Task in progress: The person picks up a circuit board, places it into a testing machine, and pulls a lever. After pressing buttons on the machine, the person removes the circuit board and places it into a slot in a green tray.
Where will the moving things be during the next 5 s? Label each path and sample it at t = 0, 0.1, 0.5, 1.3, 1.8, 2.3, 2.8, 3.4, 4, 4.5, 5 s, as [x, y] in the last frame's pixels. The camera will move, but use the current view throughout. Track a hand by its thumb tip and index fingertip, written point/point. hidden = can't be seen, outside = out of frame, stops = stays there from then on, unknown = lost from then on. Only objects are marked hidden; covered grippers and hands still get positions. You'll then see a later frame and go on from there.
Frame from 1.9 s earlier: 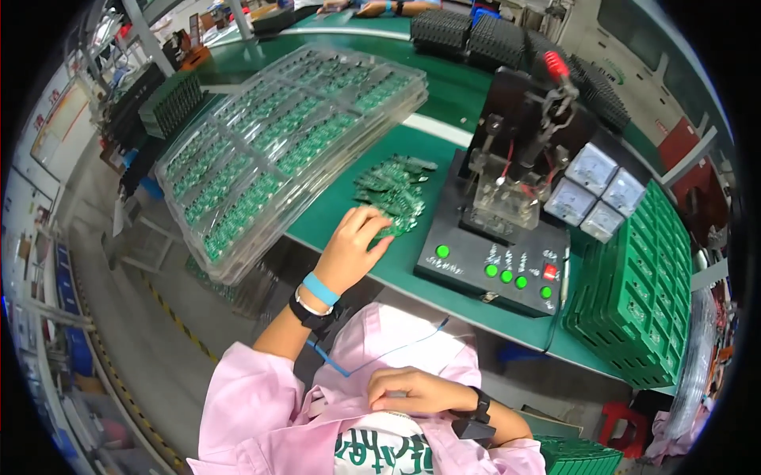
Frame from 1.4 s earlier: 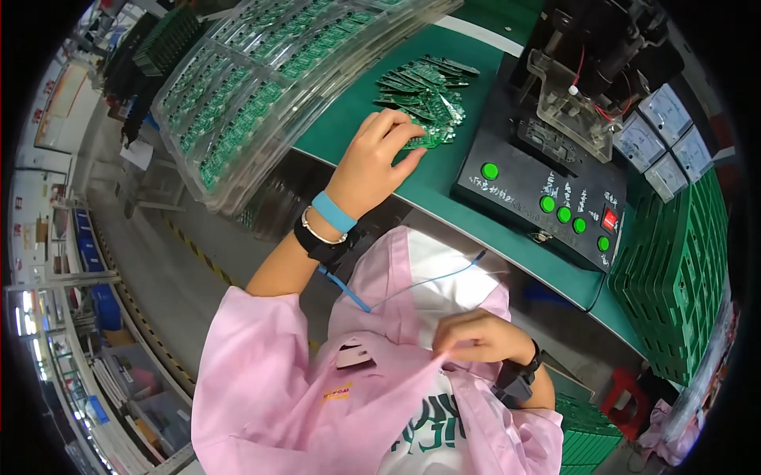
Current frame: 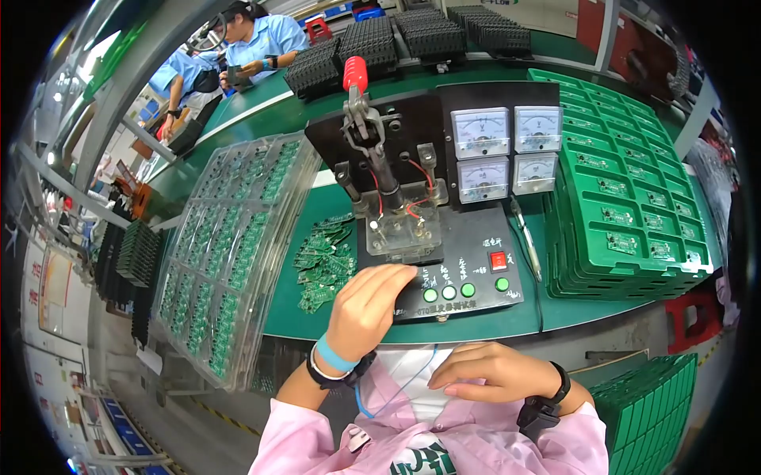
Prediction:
small green circuit board: [411, 278] [418, 274] [418, 266] [409, 245] hidden hidden hidden [410, 251] [485, 265] [687, 196] [666, 183]
small green circuit board: hidden hidden hidden hidden hidden hidden hidden [317, 288] [391, 262] [413, 248] [408, 248]
left hand: [391, 280]/[404, 262] [403, 278]/[418, 257] [398, 298]/[420, 269] [465, 307]/[426, 244] [408, 326]/[399, 288] [375, 289]/[368, 253] [392, 299]/[396, 240] [319, 297]/[312, 281] [370, 275]/[380, 263] [414, 278]/[429, 251] [442, 302]/[429, 253]
right hand: [449, 395]/[437, 386] [451, 382]/[440, 372] [450, 255]/[445, 230] [343, 97]/[356, 70] [425, 288]/[406, 249] [458, 329]/[446, 302] [459, 325]/[447, 299] [478, 194]/[473, 168] [489, 272]/[499, 252] [686, 183]/[687, 180] [651, 148]/[654, 135]

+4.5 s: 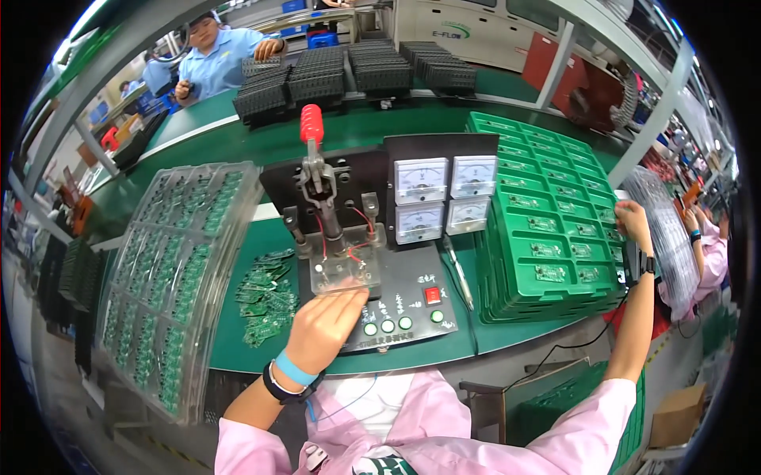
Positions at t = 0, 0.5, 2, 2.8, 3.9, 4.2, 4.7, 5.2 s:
red-handled clamp lever: [312, 125] [312, 125] [312, 125] [312, 93] [312, 125] stops
small green circuit board: [616, 217] [593, 212] hidden hidden hidden hidden hidden hidden
small green circuit board: [347, 289] [342, 288] [347, 288] [347, 288] [398, 311] [486, 338] [607, 205] hidden
small green circuit board: hidden hidden hidden hidden [334, 289] [353, 284] [346, 291] [346, 291]
left hand: [349, 316]/[363, 291] [377, 337]/[362, 292] [338, 355]/[297, 340] [345, 353]/[325, 335] [342, 308]/[345, 291] [376, 331]/[363, 291] [346, 255]/[325, 188] [338, 344]/[315, 308]
right hand: [615, 206]/[616, 204] [580, 182]/[584, 169] [389, 353]/[379, 336] [306, 217]/[265, 191] [412, 314]/[419, 304] [500, 333]/[505, 323] [612, 197]/[611, 194] [531, 260]/[530, 236]

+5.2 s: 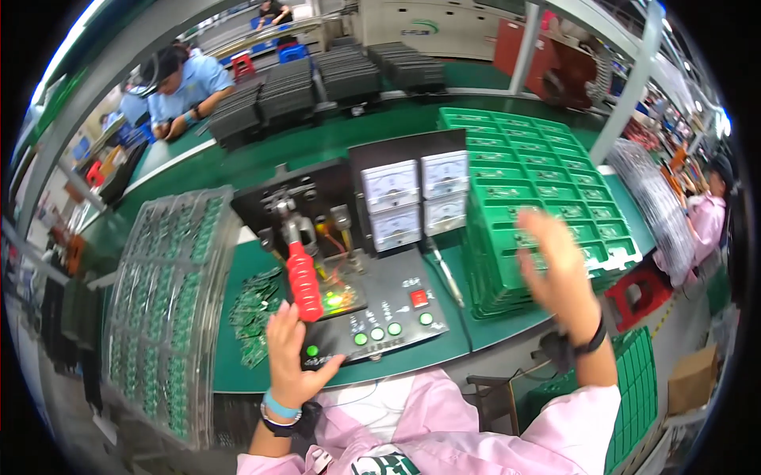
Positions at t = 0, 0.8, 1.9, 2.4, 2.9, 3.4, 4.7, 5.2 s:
red-handled clamp lever: [304, 284] [304, 284] [304, 284] [304, 284] [304, 284] [304, 284] [304, 284] [320, 281]
small green circuit board: [337, 302] [337, 302] [337, 302] [376, 290] [512, 292] [572, 160] hidden hidden
small green circuit board: hidden hidden [268, 345] [328, 323] [344, 299] stops
left hand: [336, 354]/[308, 322] [349, 365]/[321, 345] [273, 361]/[263, 350] [304, 335]/[309, 319] [367, 341]/[351, 302] [312, 238]/[262, 171] [348, 365]/[316, 340] [352, 363]/[324, 341]
right hand: [522, 252]/[518, 229] [389, 358]/[377, 341] [388, 273]/[379, 259] [383, 294]/[390, 278] [536, 282]/[540, 274] [581, 151]/[582, 146] [389, 361]/[376, 341] [343, 334]/[335, 298]

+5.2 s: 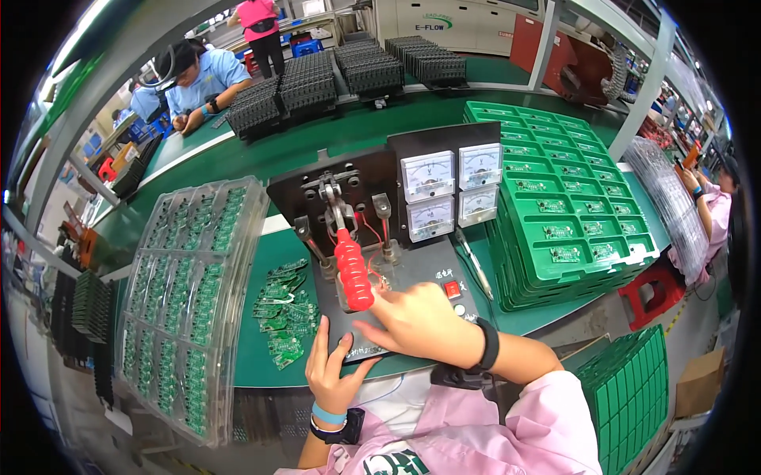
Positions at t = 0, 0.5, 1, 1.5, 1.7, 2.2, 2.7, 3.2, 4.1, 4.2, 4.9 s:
red-handled clamp lever: [353, 273] [300, 103] [310, 133] stops
green slotted tray: [630, 394] [630, 394] [630, 394] [630, 394] [630, 394] [630, 394] [656, 388] [675, 360] [682, 193] [635, 184] [568, 185]
left hand: [375, 357]/[348, 335] [372, 359]/[344, 336] [352, 357]/[327, 323] [334, 333]/[318, 299] [331, 330]/[320, 300] [351, 357]/[319, 335] [566, 421]/[597, 385] [549, 415]/[590, 393] [539, 400]/[573, 375] [545, 413]/[579, 389] [296, 367]/[294, 352]
right hand: [369, 328]/[361, 291] [312, 225]/[271, 192] [611, 341]/[631, 330] [595, 385]/[596, 390] [602, 383]/[602, 390] [617, 384]/[616, 392] [600, 387]/[598, 393] [662, 395]/[658, 400] [711, 340]/[711, 337] [707, 304]/[704, 293] [622, 238]/[622, 256]

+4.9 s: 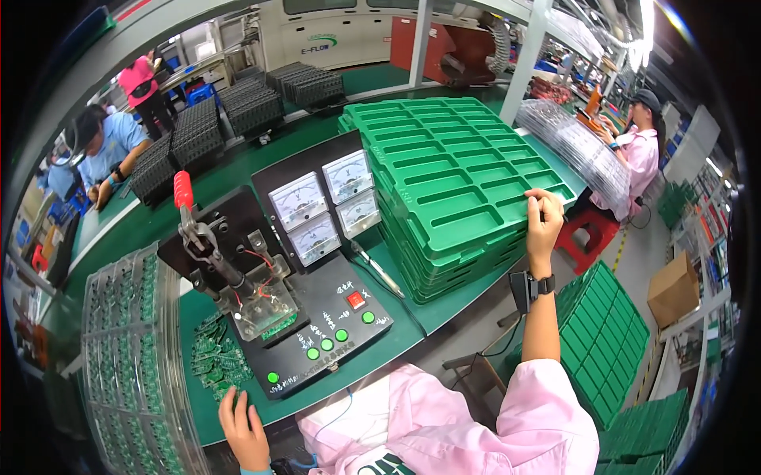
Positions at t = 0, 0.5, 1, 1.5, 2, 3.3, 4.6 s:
red-handled clamp lever: [183, 190] [183, 190] [183, 190] [183, 190] [183, 190] [243, 304] [275, 299]
green slotted tray: [458, 166] [443, 163] stops
small green circuit board: [278, 325] [278, 325] [278, 329] [354, 291] [451, 229] [459, 236] [459, 236]
small green circuit board: hidden [224, 392] [226, 383] [278, 338] [269, 324] hidden hidden
left hand: [250, 410]/[243, 397] [227, 407]/[224, 398] [220, 391]/[218, 376] [270, 360]/[272, 335] [315, 350]/[287, 322] [296, 350]/[241, 308] [317, 382]/[283, 373]
right hand: [529, 198]/[534, 214] [521, 215]/[525, 218] [291, 323]/[292, 306] [381, 286]/[384, 271] [474, 213]/[470, 208] [481, 246]/[473, 225] [291, 351]/[267, 323]

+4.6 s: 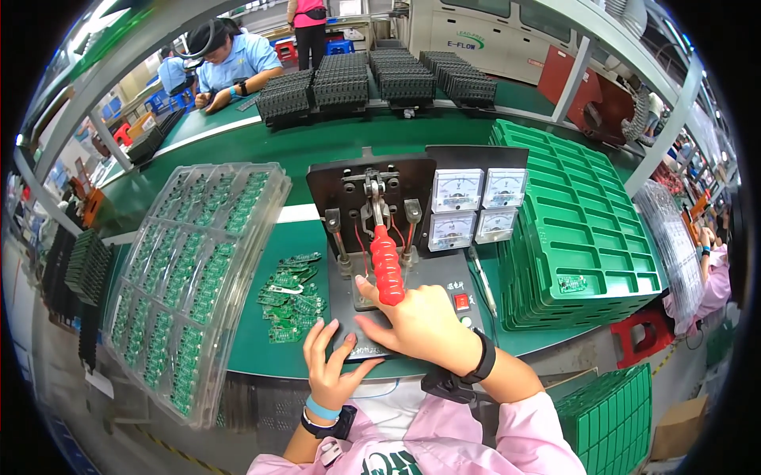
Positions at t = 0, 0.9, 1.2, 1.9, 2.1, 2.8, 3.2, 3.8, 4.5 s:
red-handled clamp lever: [386, 267] [365, 127] stops
small green circuit board: hidden [382, 292] [384, 292] [380, 293] [413, 287] [577, 245] [570, 258] stops
small green circuit board: hidden [296, 276] [296, 270] [377, 309] [377, 299] [376, 292] stops
left hand: [378, 358]/[354, 338] [286, 283]/[287, 276] [292, 287]/[294, 275] [364, 330]/[375, 312] [370, 324]/[381, 305] [406, 333]/[394, 297] [404, 253]/[378, 168] [372, 367]/[348, 321] [366, 363]/[342, 332]
right hand: [376, 322]/[367, 286] [406, 292]/[408, 281] [401, 292]/[408, 274] [386, 290]/[393, 271] [415, 290]/[419, 271] [580, 250]/[582, 240] [576, 255]/[579, 244] [486, 333]/[485, 320] [408, 359]/[408, 337]

